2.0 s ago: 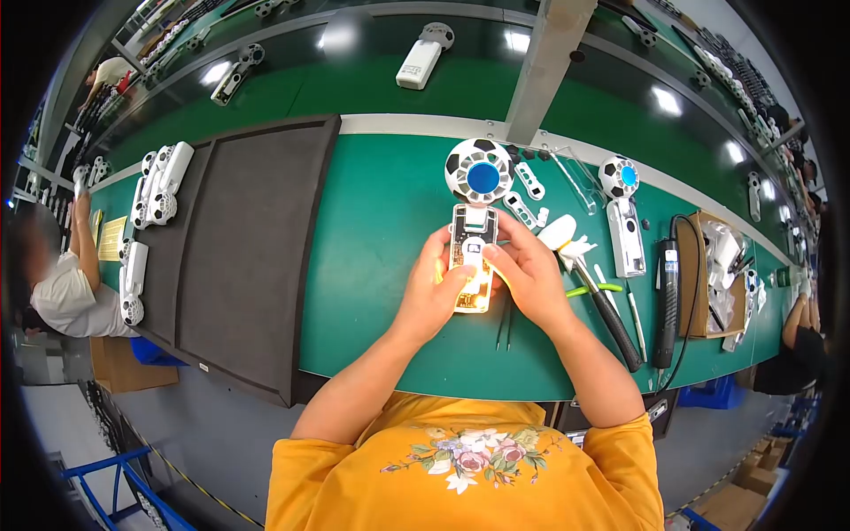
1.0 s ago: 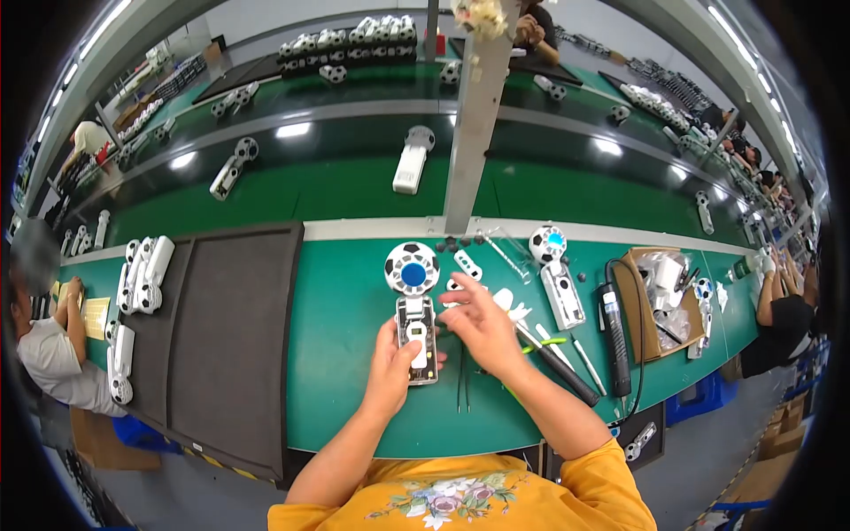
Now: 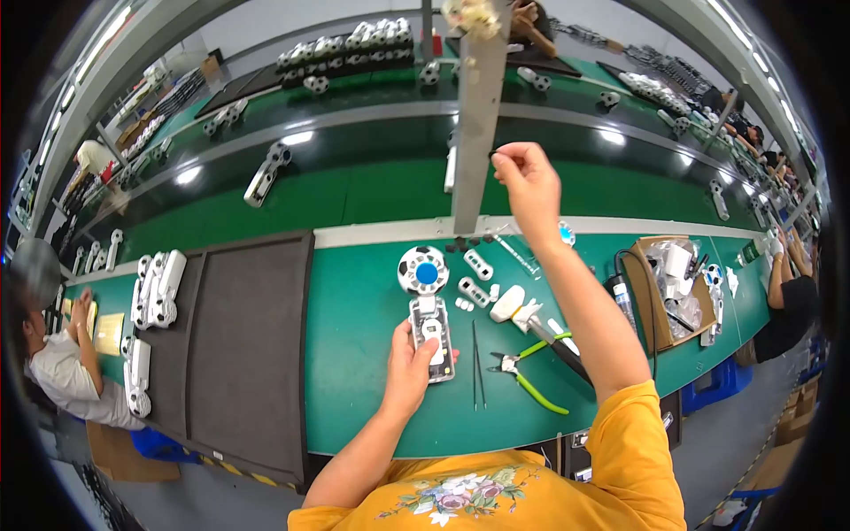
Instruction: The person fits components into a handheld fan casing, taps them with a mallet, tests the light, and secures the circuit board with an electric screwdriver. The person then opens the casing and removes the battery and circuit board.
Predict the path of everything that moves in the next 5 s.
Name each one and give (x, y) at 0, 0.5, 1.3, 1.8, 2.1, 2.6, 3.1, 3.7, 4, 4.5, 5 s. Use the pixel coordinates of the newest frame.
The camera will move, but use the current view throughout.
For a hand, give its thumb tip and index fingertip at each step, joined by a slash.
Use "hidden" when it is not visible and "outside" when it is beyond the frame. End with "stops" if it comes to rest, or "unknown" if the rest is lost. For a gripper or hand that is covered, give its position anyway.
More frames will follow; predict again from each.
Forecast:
white soccer-ball handheld fan: (428, 313) (437, 313) (438, 313) (438, 313) (438, 313) (443, 316) (440, 315) (440, 316) (438, 315) (455, 335) (466, 343)
small black round button cap: (493, 154) (437, 336) (440, 332) (439, 332) (439, 333) (444, 337) (440, 335) (440, 335) (438, 335) hidden hidden
left hand: (434, 337)/(426, 315) (447, 350)/(427, 316) (448, 350)/(428, 316) (447, 349)/(427, 318) (447, 350)/(426, 318) (452, 356)/(428, 320) (448, 351)/(433, 319) (446, 353)/(435, 321) (441, 351)/(433, 321) (456, 350)/(450, 332) (460, 359)/(453, 335)
right hand: (496, 157)/(500, 154) (449, 334)/(448, 331) (450, 332)/(450, 328) (452, 335)/(448, 331) (449, 335)/(445, 333) (452, 339)/(461, 324) (445, 327)/(446, 306) (446, 329)/(451, 301) (444, 328)/(451, 305) (453, 316)/(469, 258) (466, 321)/(480, 276)

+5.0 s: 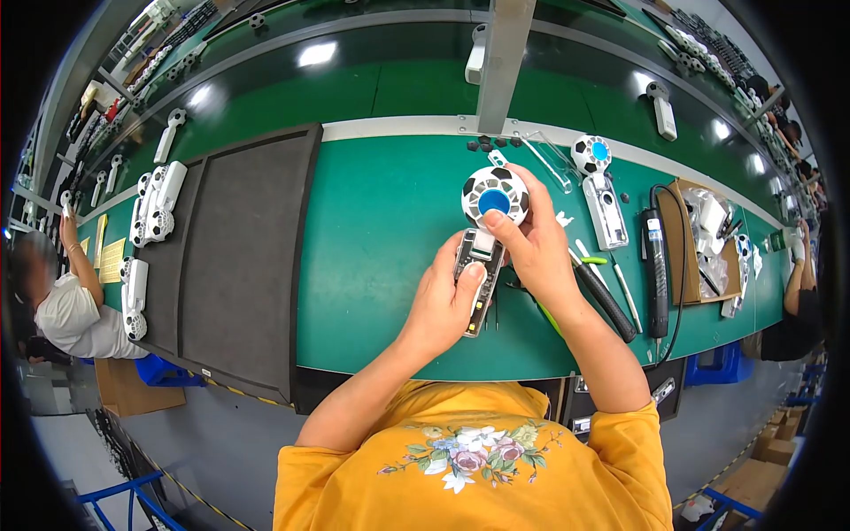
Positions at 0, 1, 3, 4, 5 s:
white soccer-ball handheld fan: (485, 246) (550, 224) hidden hidden hidden
white soccer-ball handheld fan: (167, 200) (167, 200) (167, 200) (167, 200) (162, 268)
left hand: (477, 265)/(470, 237) (429, 149)/(443, 138) (98, 121)/(109, 67) (167, 234)/(155, 217) (146, 301)/(94, 280)
right hand: (488, 217)/(509, 170) (604, 191)/(596, 202) (531, 112)/(514, 104) (433, 193)/(426, 182) (393, 289)/(368, 250)

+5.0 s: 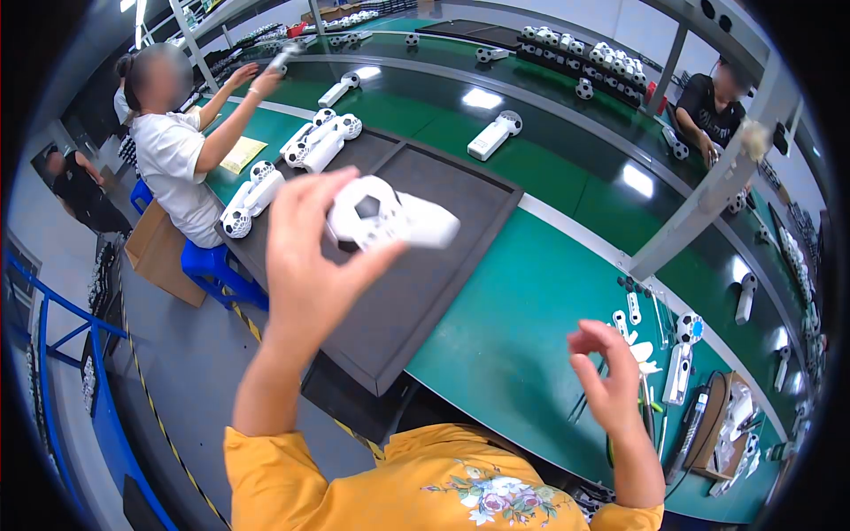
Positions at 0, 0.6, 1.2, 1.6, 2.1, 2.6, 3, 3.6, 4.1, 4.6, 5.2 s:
white soccer-ball handheld fan: (392, 219) (607, 368) (611, 358) (607, 359) (584, 363) (554, 333) (552, 341) (563, 357) (572, 367) (568, 369) (575, 364)
black tweezers: (579, 406) (579, 406) (579, 406) (579, 406) (579, 406) (592, 377) (603, 362) (582, 373) stops
clear plastic fan cover: hidden (594, 391) (605, 379) (601, 379) (579, 386) (552, 354) (545, 362) (553, 375) (562, 383) hidden hidden
white oval button panel with black cap: hidden (584, 393) (604, 379) (602, 381) (576, 393) (551, 358) (541, 366) (545, 385) hidden hidden hidden
left hand: (393, 241)/(353, 175) (568, 358)/(573, 354) (601, 401)/(601, 367) (599, 382)/(606, 362) (585, 400)/(585, 364) (558, 361)/(558, 332) (550, 368)/(553, 342) (555, 392)/(554, 361) (558, 400)/(566, 365) (575, 378)/(573, 382) (581, 364)/(576, 378)
right hand: (575, 360)/(581, 327) (644, 367)/(655, 309) (650, 327)/(647, 304) (643, 325)/(634, 312) (616, 333)/(607, 319) (591, 385)/(603, 365) (622, 375)/(623, 359) (608, 381)/(614, 374) (605, 385)/(612, 378) (598, 377)/(605, 372) (568, 393)/(599, 359)

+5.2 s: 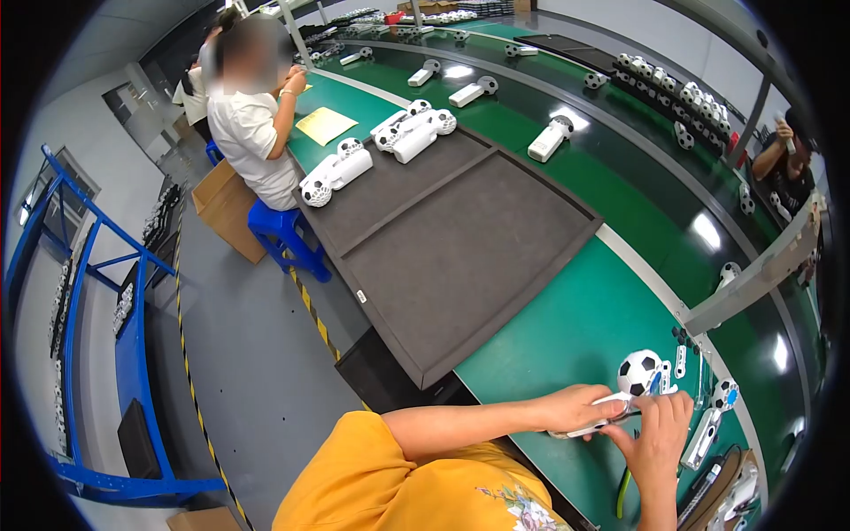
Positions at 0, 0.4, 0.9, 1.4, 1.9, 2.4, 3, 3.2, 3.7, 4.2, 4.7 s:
white soccer-ball handheld fan: (616, 402) (622, 398) (621, 403) (620, 391) (622, 396) (607, 363) (621, 359) (623, 359) (607, 324) (604, 334) (608, 360)
black tweezers: (627, 416) (627, 411) (622, 416) (623, 416) (623, 415) (640, 395) (676, 419) (676, 419) (676, 419) (648, 401) (650, 414)
clear plastic fan cover: hidden hidden hidden hidden (590, 420) (591, 384) (609, 387) (611, 387) (619, 385) (649, 368) (649, 368)
white oval button panel with black cap: hidden hidden hidden hidden hidden (601, 389) (614, 393) (615, 393) (635, 441) (635, 441) (630, 412)
left hand: (623, 403)/(613, 416) (622, 394)/(615, 412) (621, 402)/(608, 415) (618, 399)/(614, 410) (615, 390)/(610, 404) (605, 342)/(614, 372) (620, 358)/(619, 364) (622, 359)/(622, 363) (603, 308)/(613, 325) (596, 312)/(612, 336) (604, 336)/(616, 357)
right hand: (604, 428)/(641, 402) (600, 424)/(636, 395) (595, 425)/(633, 396) (598, 425)/(630, 388) (599, 424)/(635, 395) (627, 409)/(640, 397) (633, 379)/(634, 376) (634, 376)/(637, 380) (654, 371)/(650, 375) (642, 421)/(663, 406) (622, 429)/(636, 410)

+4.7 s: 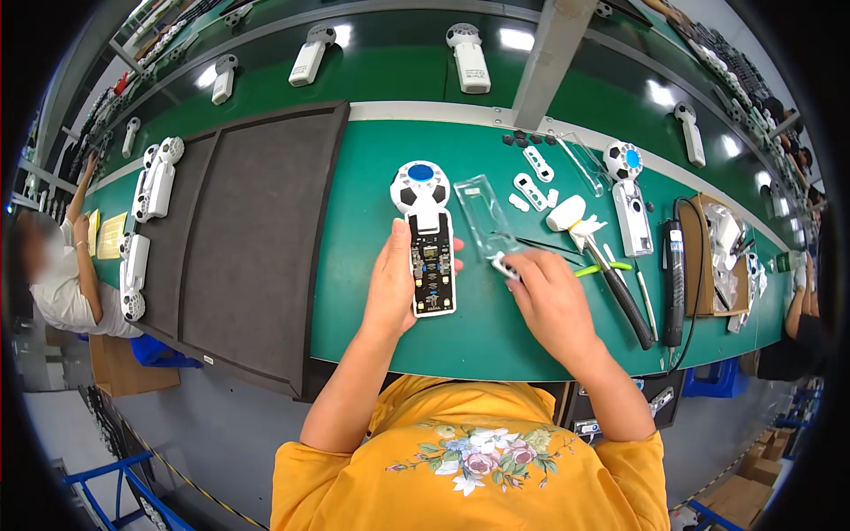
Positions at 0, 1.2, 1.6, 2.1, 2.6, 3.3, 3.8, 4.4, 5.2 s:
white soccer-ball handheld fan: (428, 235) (441, 322) (430, 287) (476, 298) (472, 296) (474, 288) (469, 285) (468, 281) (442, 282)
white oval button panel with black cap: (506, 267) (505, 247) stops
black electric screwdriver: (673, 283) (699, 267) (741, 415) (645, 327) (648, 347) (671, 365) (625, 362) (608, 367) (627, 326)
left hand: (396, 219)/(440, 222) (473, 325)/(457, 306) (408, 295)/(438, 257) (461, 278)/(489, 269) (452, 280)/(481, 280) (453, 269)/(489, 275) (442, 264)/(485, 279) (447, 268)/(484, 279) (416, 264)/(462, 265)
right hand: (517, 286)/(513, 258) (700, 301)/(718, 287) (747, 426)/(760, 401) (645, 404)/(688, 304) (695, 424)/(667, 312) (657, 400)/(671, 328) (644, 461)/(655, 328) (613, 460)/(619, 339) (655, 369)/(649, 264)

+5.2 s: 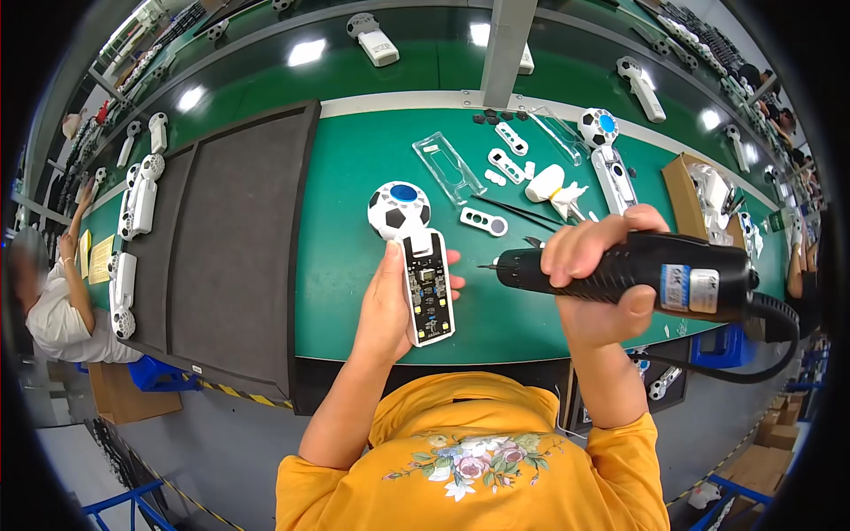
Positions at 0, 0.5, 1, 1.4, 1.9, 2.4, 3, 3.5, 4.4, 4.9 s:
white soccer-ball handheld fan: (418, 260) (435, 257) (437, 258) (438, 257) (442, 255) (440, 258) (409, 247) (403, 249) (399, 249) (420, 263)
black electric screwdriver: (622, 275) (627, 267) (618, 270) (618, 277) (611, 255) (629, 265) (588, 346) (536, 376) (528, 390) (597, 287)
left hand: (389, 242)/(439, 242) (409, 235)/(454, 241) (410, 238)/(456, 247) (413, 241)/(454, 248) (418, 241)/(457, 246) (414, 240)/(453, 247) (378, 236)/(425, 231) (370, 238)/(421, 232) (369, 240)/(416, 233) (397, 255)/(436, 255)
right hand: (661, 307)/(631, 197) (672, 314)/(638, 199) (664, 336)/(629, 214) (655, 351)/(622, 227) (638, 275)/(604, 193) (643, 281)/(616, 206) (645, 415)/(623, 287) (586, 453)/(576, 337) (562, 468)/(557, 357) (629, 323)/(609, 215)

